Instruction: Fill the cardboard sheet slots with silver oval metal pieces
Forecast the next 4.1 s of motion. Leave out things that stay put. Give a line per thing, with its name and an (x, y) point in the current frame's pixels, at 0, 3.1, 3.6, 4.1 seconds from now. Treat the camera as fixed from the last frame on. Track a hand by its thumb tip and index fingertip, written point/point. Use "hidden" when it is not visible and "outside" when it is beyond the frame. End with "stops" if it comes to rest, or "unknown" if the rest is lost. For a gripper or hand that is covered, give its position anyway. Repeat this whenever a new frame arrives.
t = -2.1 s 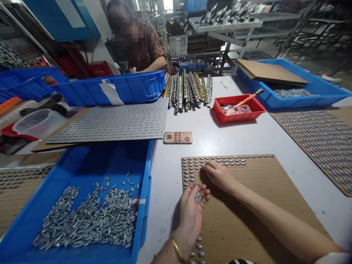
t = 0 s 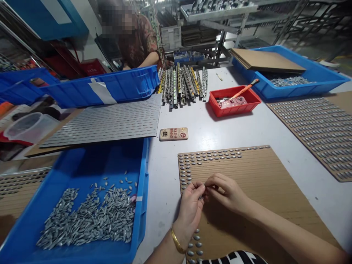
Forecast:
right hand: (210, 188)/(207, 190) (215, 173)/(213, 173) (237, 156)/(231, 154) (219, 163)/(216, 164)

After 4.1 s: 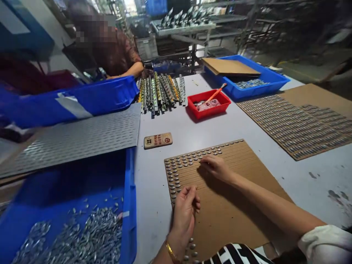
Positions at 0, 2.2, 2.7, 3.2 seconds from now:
right hand: (204, 162)/(201, 164) (202, 182)/(198, 182) (208, 163)/(205, 164) (206, 162)/(203, 165)

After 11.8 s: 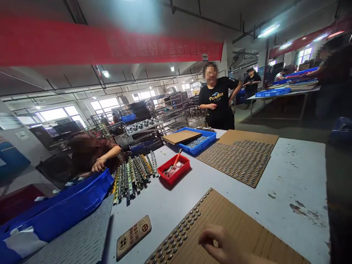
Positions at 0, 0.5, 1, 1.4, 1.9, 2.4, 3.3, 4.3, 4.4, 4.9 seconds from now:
right hand: (204, 244)/(201, 247) (207, 260)/(200, 258) (211, 251)/(207, 252) (202, 240)/(201, 241) (198, 235)/(196, 240) (198, 234)/(197, 238) outside (200, 228)/(200, 232) (200, 228)/(200, 232) (200, 242)/(197, 239)

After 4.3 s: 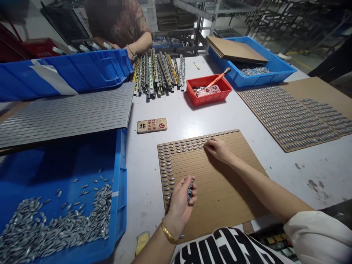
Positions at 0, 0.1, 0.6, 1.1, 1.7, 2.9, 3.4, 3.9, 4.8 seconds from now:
silver oval metal piece: hidden hidden hidden (194, 177) (217, 154) (211, 145) hidden hidden hidden
right hand: (207, 146)/(204, 148) (207, 146)/(205, 148) (206, 154)/(203, 151) (199, 178)/(195, 177) (217, 154)/(217, 154) (212, 145)/(211, 147) (197, 181)/(189, 179) (210, 165)/(208, 168) (220, 146)/(214, 145)

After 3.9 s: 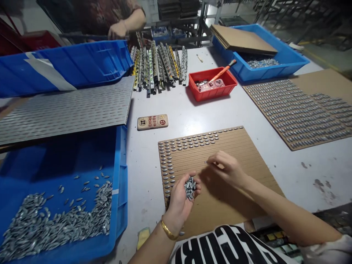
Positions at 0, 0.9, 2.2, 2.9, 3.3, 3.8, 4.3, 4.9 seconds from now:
handful of silver oval metal pieces: (190, 188) (191, 188) (170, 191) (172, 195) (169, 193) (174, 189) (174, 192) (177, 189)
silver oval metal piece: hidden hidden hidden hidden (174, 175) (180, 155) (178, 154) hidden
left hand: (190, 175)/(194, 174) (194, 176)/(195, 174) (170, 179)/(174, 175) (175, 180)/(176, 174) (173, 178)/(173, 177) (172, 177)/(174, 173) (174, 175)/(176, 178) (171, 175)/(179, 181)
right hand: (212, 164)/(210, 166) (223, 143)/(216, 143) (185, 165)/(184, 165) (176, 155)/(177, 158) (176, 168)/(175, 168) (184, 157)/(181, 159) (184, 157)/(179, 158) (179, 182)/(179, 182)

